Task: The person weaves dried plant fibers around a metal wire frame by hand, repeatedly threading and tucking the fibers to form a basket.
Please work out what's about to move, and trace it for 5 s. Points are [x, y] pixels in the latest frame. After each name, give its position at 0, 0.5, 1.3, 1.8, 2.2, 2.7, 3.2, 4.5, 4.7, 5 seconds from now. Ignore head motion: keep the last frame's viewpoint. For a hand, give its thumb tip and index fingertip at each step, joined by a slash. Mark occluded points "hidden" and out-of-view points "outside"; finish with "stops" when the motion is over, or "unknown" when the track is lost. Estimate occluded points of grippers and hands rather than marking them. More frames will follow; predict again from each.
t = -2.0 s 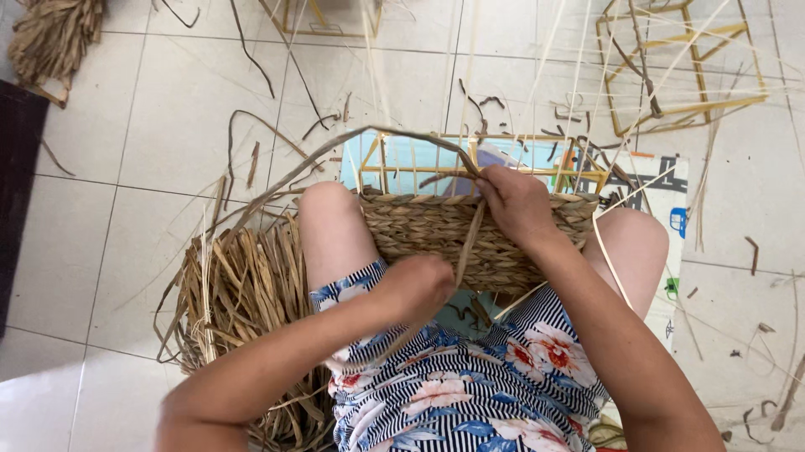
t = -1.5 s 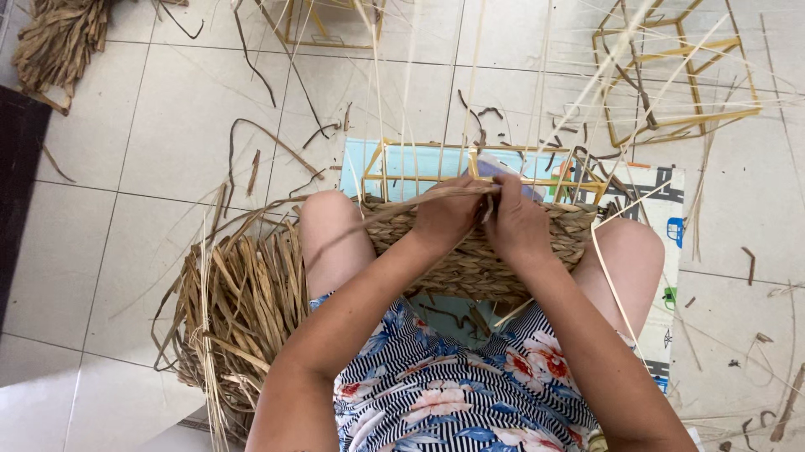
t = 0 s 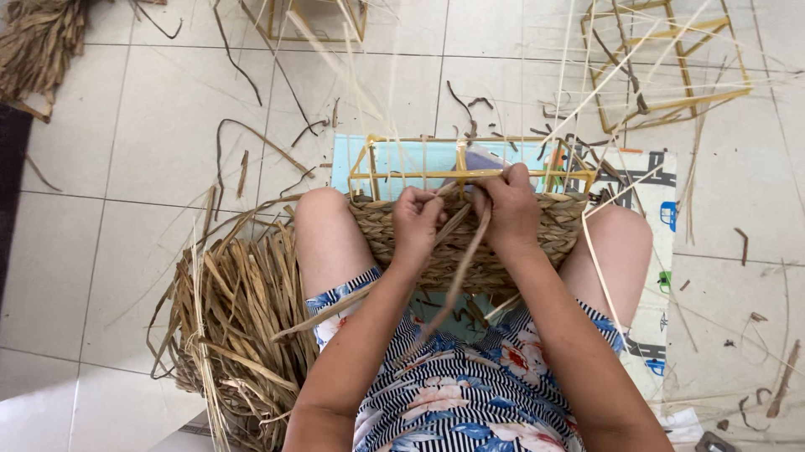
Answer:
woven basket on yellow wire frame: [468, 223] [473, 220] [473, 220] [475, 220] [478, 220] [482, 223] [483, 219] [478, 218] [470, 215] [493, 212]
long brown dried fiber strand: [371, 288] [407, 272] [377, 263] [354, 269] [352, 237] [349, 205] [331, 156] [413, 248] [332, 273] [346, 261]
tan dried fiber strand: [455, 286] [550, 199] [382, 189] [362, 203] [368, 204] [330, 185] [340, 187] [396, 184] [313, 203] [338, 226]
left hand: [441, 198]/[433, 197] [427, 226]/[425, 222] [338, 198]/[337, 196] [425, 261]/[427, 258] [437, 259]/[454, 219] [408, 185]/[408, 184] [393, 201]/[399, 191] [419, 191]/[428, 193] [426, 203]/[429, 191] [425, 194]/[430, 191]
right hand: [480, 192]/[486, 184] [453, 208]/[450, 205] [439, 248]/[438, 230] [479, 190]/[478, 180] [491, 193]/[483, 186] [495, 193]/[481, 182] [456, 193]/[460, 186] [463, 192]/[464, 181] [456, 196]/[448, 184] [473, 176]/[469, 169]

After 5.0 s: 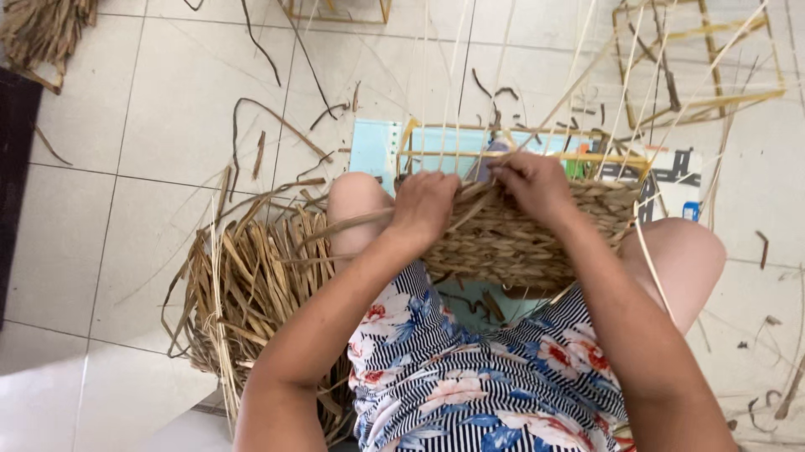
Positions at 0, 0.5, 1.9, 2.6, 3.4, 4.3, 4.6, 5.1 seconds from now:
woven basket on yellow wire frame: [518, 213] [527, 226] stops
long brown dried fiber strand: [365, 256] [379, 258] [404, 178] [345, 194] [298, 216] [346, 208] [341, 204] [385, 120]
tan dried fiber strand: [358, 221] [388, 216] [360, 248] [381, 141] [374, 168] hidden hidden [336, 229]
left hand: [449, 192]/[454, 189] [507, 216]/[501, 200] [460, 200]/[462, 168] [443, 183]/[439, 178] [478, 208]/[476, 211] [442, 188]/[428, 180] [408, 205]/[401, 196] [433, 205]/[432, 199]
right hand: [497, 176]/[493, 169] [514, 186]/[508, 178] [490, 198]/[483, 187] [486, 182]/[497, 173] [469, 196]/[471, 186] [451, 190]/[460, 183] stops

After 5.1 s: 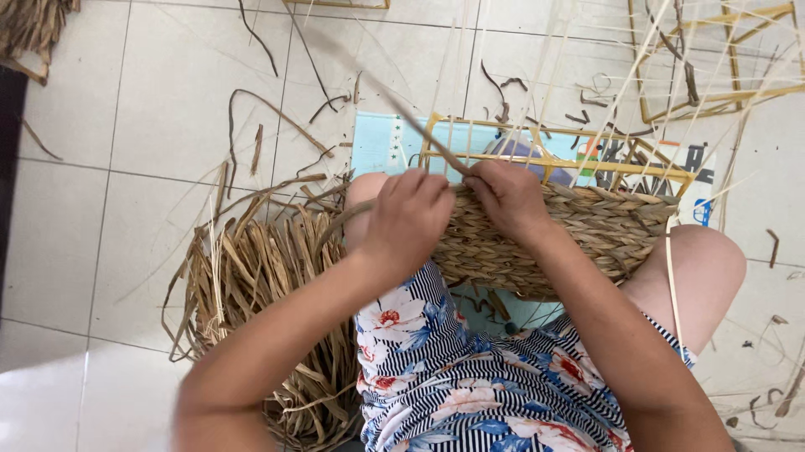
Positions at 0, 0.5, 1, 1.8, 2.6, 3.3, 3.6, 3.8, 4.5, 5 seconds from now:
long brown dried fiber strand: [392, 103] [337, 118] [364, 163] [307, 177] [316, 202] [318, 199] [354, 131] [369, 78] [432, 106] [454, 149]
tan dried fiber strand: [342, 220] hidden hidden [364, 154] [468, 129] [405, 162] [379, 176] [325, 203] [334, 214] [329, 217]
left hand: [445, 195]/[443, 189] [448, 181]/[461, 191] [441, 192]/[433, 182] [439, 164]/[445, 146] [407, 177]/[407, 176] [414, 169]/[407, 162] [366, 156]/[357, 142] [415, 165]/[407, 152] [412, 162]/[415, 154] [410, 154]/[411, 159]
right hand: [468, 181]/[472, 176] [461, 177]/[467, 167] [464, 166]/[463, 161] [454, 180]/[456, 171] [446, 166]/[445, 161] [428, 179]/[431, 170] [430, 170]/[435, 167] [433, 167]/[437, 163] [434, 172]/[436, 156] [419, 195]/[426, 170]

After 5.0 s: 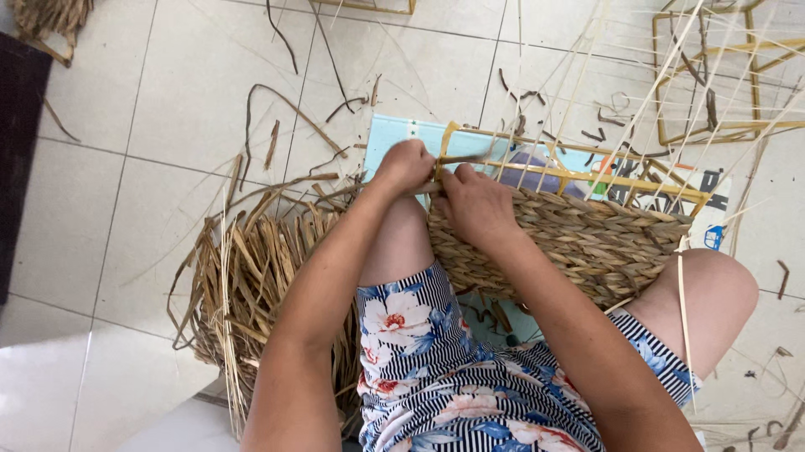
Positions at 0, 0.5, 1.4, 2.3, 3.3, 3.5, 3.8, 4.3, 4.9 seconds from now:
woven basket on yellow wire frame: [560, 226] [554, 223] [553, 227] [548, 228] [536, 240] [536, 240] [548, 231] [552, 227] [557, 225]
long brown dried fiber strand: [478, 157] [468, 161] [336, 192] [287, 187] [262, 202] [262, 202] [262, 202] [292, 184] [309, 186]
tan dried fiber strand: [346, 213] [408, 189] [418, 187] [374, 200] [375, 197] [396, 194] [423, 190] stops
thick dried fiber strand with dark tip: hidden hidden hidden hidden [365, 119] [355, 122] [402, 105] [370, 98] [293, 131]
left hand: [429, 157]/[429, 162] [409, 147]/[415, 143] [399, 172]/[395, 165] [329, 254]/[323, 254] [335, 211]/[338, 194] [404, 163]/[412, 158] [430, 161]/[421, 157] [424, 162]/[426, 163] [433, 170]/[418, 170]
right hand: [437, 198]/[447, 175] [445, 202]/[444, 170] [453, 198]/[456, 158] [455, 196]/[452, 181] [501, 141]/[481, 136] [443, 207]/[427, 180] [460, 185]/[455, 171] [433, 164]/[437, 157] [437, 168]/[440, 174]

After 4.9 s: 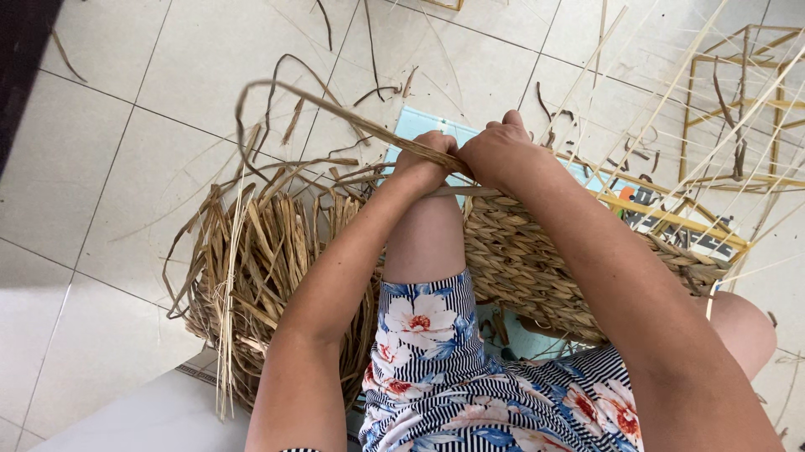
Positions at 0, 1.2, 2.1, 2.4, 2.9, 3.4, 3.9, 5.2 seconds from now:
long brown dried fiber strand: [365, 169] [337, 169] [445, 137] [442, 135] [450, 136] [484, 128] hidden hidden
tan dried fiber strand: [455, 191] [511, 281] [514, 301] [514, 301] [514, 301] [514, 301] [514, 301] [600, 336]
thick dried fiber strand with dark tip: [333, 109] [542, 347] [543, 343] [548, 345] [540, 346] [537, 349] [547, 355] [699, 283]
left hand: [467, 173]/[451, 170] [460, 171]/[463, 171] [485, 167]/[483, 164] [483, 170]/[483, 166] [480, 171]/[490, 158] [486, 169]/[492, 155] [484, 171]/[487, 156] [488, 178]/[499, 166]
right hand: [474, 171]/[475, 177] [515, 226]/[501, 211] [514, 189]/[511, 177] [520, 179]/[521, 175] [500, 180]/[499, 171] [484, 186]/[490, 168] [506, 230]/[509, 215] [509, 199]/[510, 193]

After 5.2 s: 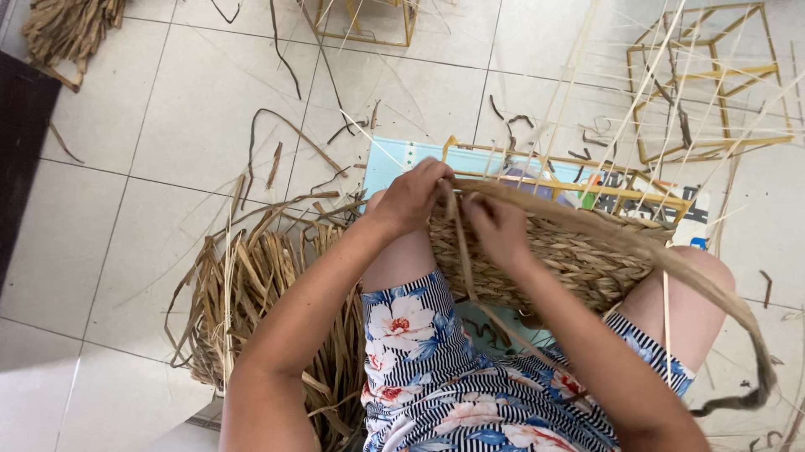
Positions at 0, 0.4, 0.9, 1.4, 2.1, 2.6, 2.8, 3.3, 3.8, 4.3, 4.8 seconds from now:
tan dried fiber strand: [475, 299] [491, 298] [494, 296] [644, 278] [616, 229] [616, 236] [616, 232] [630, 240] [578, 246] [544, 249] [668, 258]
thick dried fiber strand with dark tip: [648, 249] [644, 238] [620, 249] [637, 222] [524, 231] [616, 285] [616, 285] [653, 210] [689, 200] [526, 241] [651, 268]
left hand: [442, 187]/[449, 174] [457, 188]/[457, 183] [460, 181]/[463, 176] [472, 188]/[470, 182] [472, 184]/[468, 187] [477, 192]/[483, 188] [477, 187]/[483, 183] [491, 188]/[488, 187] [486, 186]/[484, 181] [490, 187]/[482, 189] [503, 193]/[506, 187]
right hand: [461, 203]/[461, 197] [508, 193]/[510, 173] [484, 236]/[473, 228] [489, 183]/[493, 155] [530, 203]/[536, 192] [499, 232]/[505, 226] [508, 222]/[508, 213] [504, 204]/[503, 198] [514, 207]/[500, 208] [537, 212]/[545, 204] [529, 220]/[535, 219]

